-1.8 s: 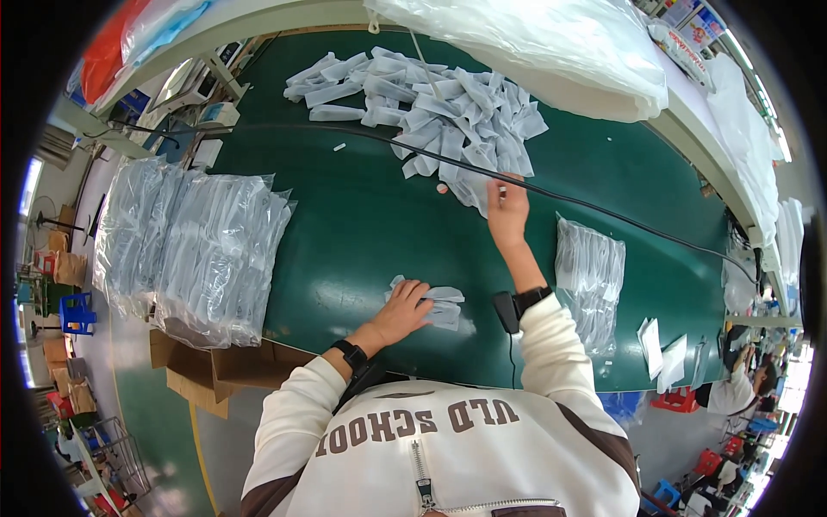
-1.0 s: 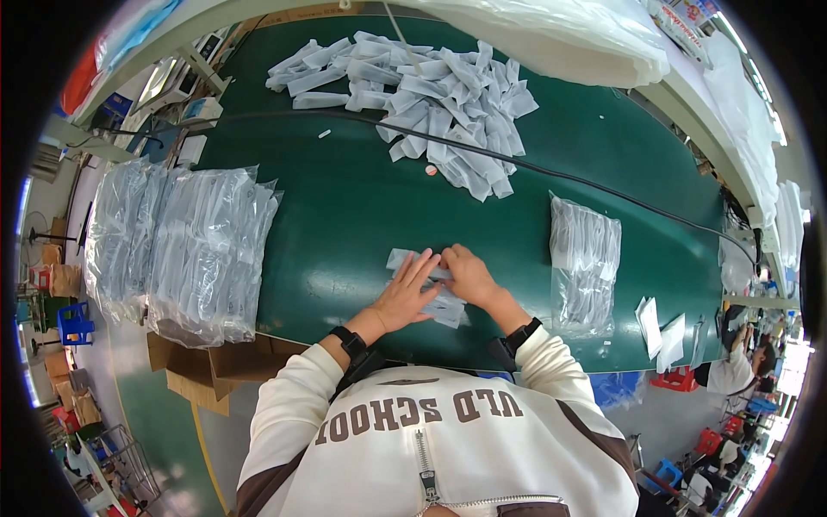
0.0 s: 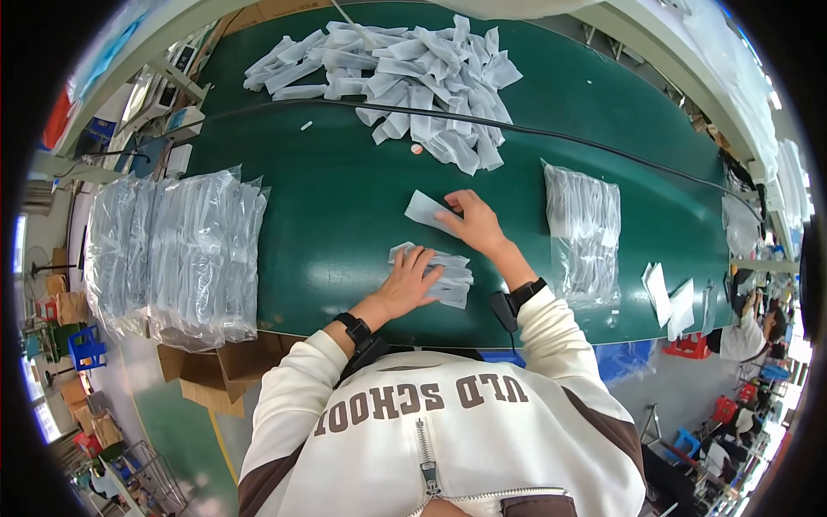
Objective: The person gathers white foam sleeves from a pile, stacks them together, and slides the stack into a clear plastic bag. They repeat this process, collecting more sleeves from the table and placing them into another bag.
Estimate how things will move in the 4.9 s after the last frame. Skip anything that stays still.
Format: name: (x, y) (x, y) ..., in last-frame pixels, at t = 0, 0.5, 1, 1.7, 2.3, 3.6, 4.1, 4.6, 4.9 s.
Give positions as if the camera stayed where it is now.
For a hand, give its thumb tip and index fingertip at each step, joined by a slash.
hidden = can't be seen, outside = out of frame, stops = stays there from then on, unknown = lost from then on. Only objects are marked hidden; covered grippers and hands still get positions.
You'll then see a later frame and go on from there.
stack of white foam sleeves: (434, 275) (437, 275) (428, 262) (571, 344) (557, 283) hidden hidden hidden hidden
stack of white foam sleeves: hidden hidden hidden hidden hidden hidden hidden (444, 204) (458, 223)
white foam sleeve: (433, 213) (427, 232) hidden hidden hidden hidden hidden hidden hidden
white foam sleeve: hidden hidden hidden hidden hidden hidden hidden (499, 171) (497, 188)
left hand: (434, 298)/(441, 267) (434, 299)/(442, 257) (428, 294)/(441, 254) (555, 309)/(563, 287) (562, 282)/(561, 278) (477, 274)/(479, 272) (422, 264)/(424, 260) (429, 260)/(430, 255) (446, 249)/(458, 269)
right hand: (450, 214)/(457, 206) (449, 250)/(456, 234) (435, 296)/(443, 251) (561, 363)/(563, 346) (551, 294)/(566, 287) (541, 225)/(555, 207) (443, 161)/(449, 137) (478, 192)/(474, 182) (462, 218)/(462, 215)

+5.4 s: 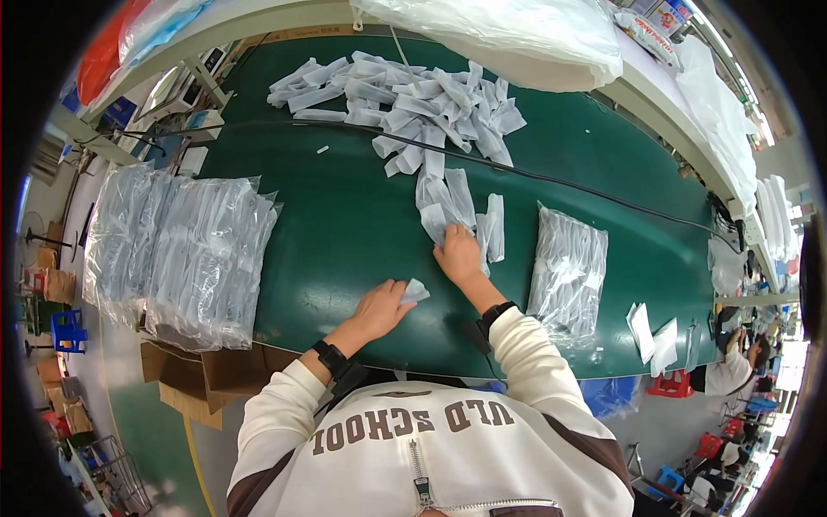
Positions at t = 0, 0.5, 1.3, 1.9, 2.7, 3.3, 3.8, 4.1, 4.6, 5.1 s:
stack of white foam sleeves: (410, 293) (406, 315) (413, 309) (414, 310) (417, 315) (421, 309) (421, 304) (430, 310) (436, 315) (437, 302)
white foam sleeve: (495, 227) (495, 227) (495, 227) (495, 227) (495, 227) (495, 227) (495, 227) (496, 221) (449, 268) hidden
white foam sleeve: (435, 226) (452, 264) hidden hidden hidden hidden hidden hidden hidden hidden
white foam sleeve: (482, 240) (482, 240) (478, 242) (488, 256) (413, 266) hidden hidden hidden hidden hidden
white foam sleeve: (443, 203) (443, 203) (443, 203) (443, 203) (443, 203) (444, 201) (428, 289) hidden hidden hidden
left hand: (411, 300)/(406, 284) (402, 322)/(407, 310) (413, 324)/(414, 316) (411, 326)/(420, 307) (414, 332)/(427, 309) (415, 325)/(421, 312) (415, 323)/(429, 299) (420, 331)/(437, 304) (429, 335)/(448, 302) (432, 326)/(446, 289)
right hand: (435, 242)/(447, 225) (441, 235)/(442, 236) (455, 276)/(469, 265) (500, 255)/(503, 248) (435, 284)/(441, 270) (451, 225)/(457, 216) (436, 297)/(435, 282) (495, 240)/(507, 231) (456, 287)/(460, 277) (439, 339)/(459, 288)

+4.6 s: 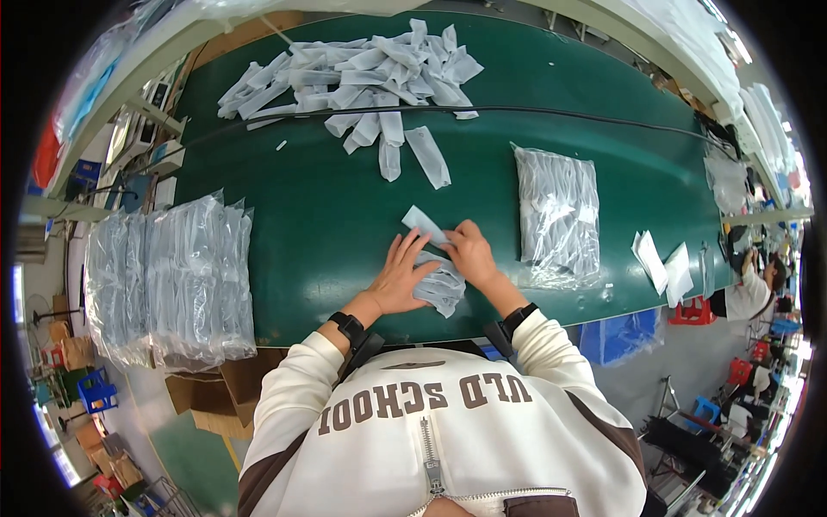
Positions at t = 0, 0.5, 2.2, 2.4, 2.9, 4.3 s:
stack of white foam sleeves: (432, 279) (430, 265) (556, 323) (552, 312) (558, 251) hidden
white foam sleeve: (428, 156) (428, 156) (428, 156) (428, 156) (428, 156) (386, 232)
left hand: (427, 300)/(439, 263) (429, 291)/(435, 251) (532, 284)/(540, 271) (535, 276)/(538, 269) (544, 283)/(549, 283) (369, 259)/(366, 242)
right hand: (446, 246)/(448, 235) (439, 303)/(447, 247) (532, 347)/(565, 332) (534, 337)/(568, 328) (553, 249)/(590, 239) (360, 134)/(354, 114)

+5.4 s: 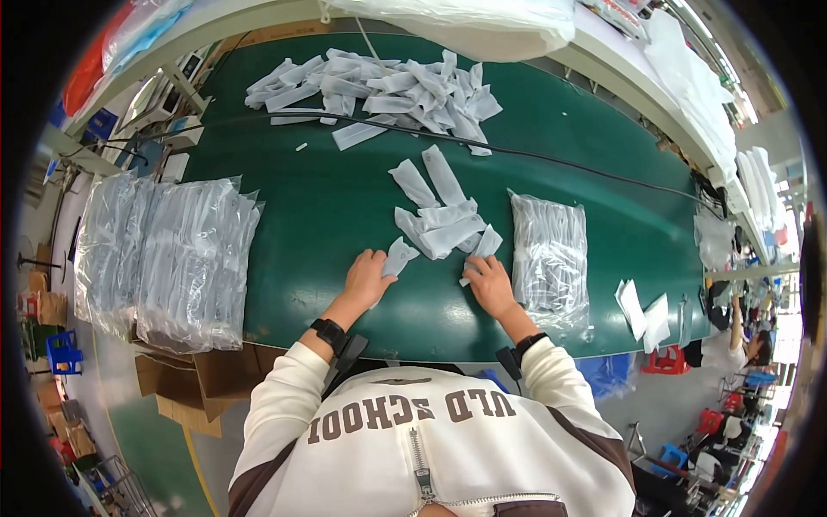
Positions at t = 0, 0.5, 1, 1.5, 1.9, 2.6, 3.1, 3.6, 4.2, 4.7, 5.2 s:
white foam sleeve: (482, 252) (430, 286) (399, 300) hidden hidden hidden hidden hidden hidden hidden hidden
white foam sleeve: (413, 230) (413, 230) (413, 230) (427, 247) (422, 271) hidden hidden hidden hidden hidden hidden
white foam sleeve: hidden hidden hidden hidden hidden hidden (462, 222) (419, 278) (419, 276) hidden hidden
left hand: (390, 278)/(385, 259) (394, 321)/(395, 310) (407, 315)/(409, 308) (400, 321)/(408, 304) (402, 328)/(414, 308) (409, 327)/(418, 312) (409, 329)/(420, 311) (414, 334)/(432, 306) (410, 334)/(428, 311) (410, 334)/(427, 309) (407, 334)/(426, 301)
right hand: (477, 280)/(466, 271) (428, 274)/(430, 264) (418, 309)/(425, 294) (452, 251)/(458, 249) (432, 263)/(441, 254) (448, 255)/(453, 237) (462, 215)/(460, 211) (445, 270)/(455, 257) (436, 300)/(441, 290) (455, 283)/(457, 271) (422, 337)/(432, 298)

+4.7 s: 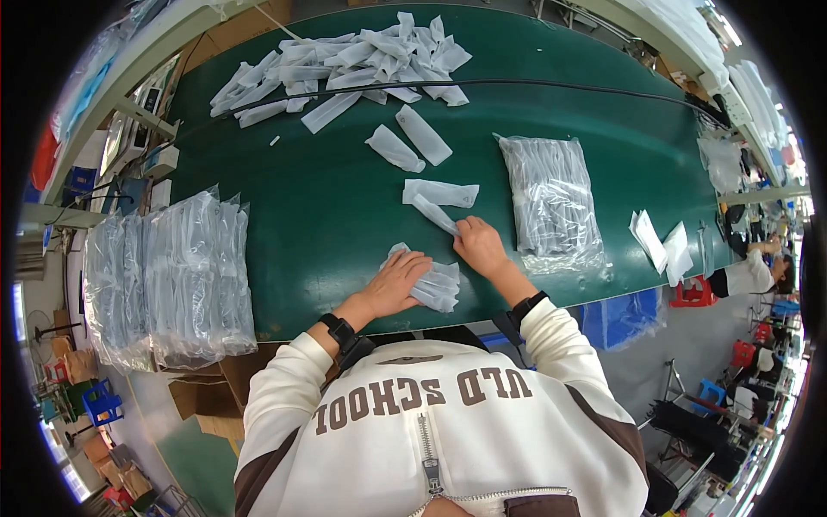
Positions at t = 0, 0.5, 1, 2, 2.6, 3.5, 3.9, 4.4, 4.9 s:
clear plastic bag of foam sleeves: (550, 202) (550, 202) (550, 202) (559, 197) (550, 195) (546, 196) (540, 190) (535, 187) (527, 185)
stack of white foam sleeves: (426, 279) (425, 279) (434, 278) (543, 233) (548, 223) hidden hidden hidden hidden
left hand: (421, 302)/(433, 274) (418, 302)/(430, 266) (430, 282)/(440, 254) (544, 243)/(542, 241) (543, 251)/(543, 243) (538, 260)/(543, 245) (526, 256)/(527, 253) (497, 250)/(491, 249) (488, 244)/(481, 249)
right hand: (459, 241)/(458, 228) (433, 303)/(435, 261) (436, 301)/(447, 258) (531, 249)/(554, 228) (515, 233)/(541, 208) (541, 269)/(544, 269) (511, 240)/(515, 247) (516, 235)/(520, 243) (548, 233)/(550, 242)

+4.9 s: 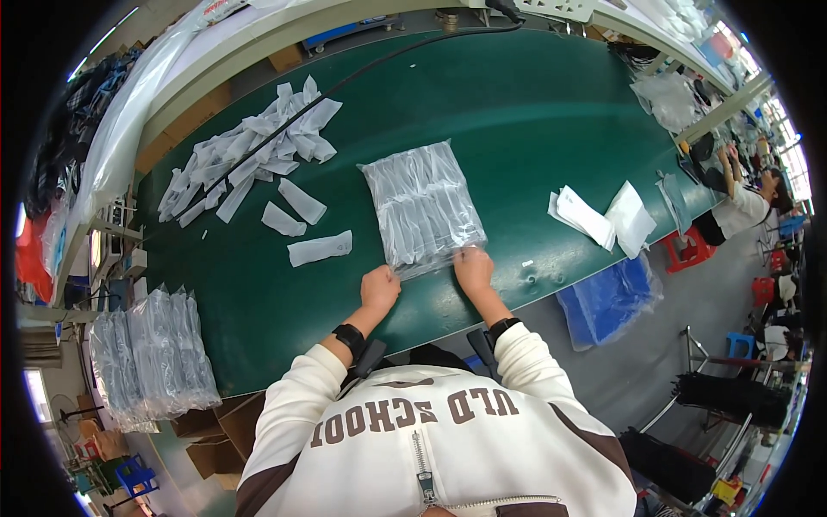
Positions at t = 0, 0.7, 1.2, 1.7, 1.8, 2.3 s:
left hand: (397, 278)/(391, 284) (398, 267)/(386, 267) (409, 278)/(408, 276) (390, 277)/(376, 249) (393, 278)/(377, 245) (351, 248)/(370, 230)
right hand: (455, 249)/(463, 257) (396, 228)/(400, 205) (410, 202)/(412, 169) (470, 267)/(477, 219) (476, 263)/(483, 224) (501, 230)/(481, 209)

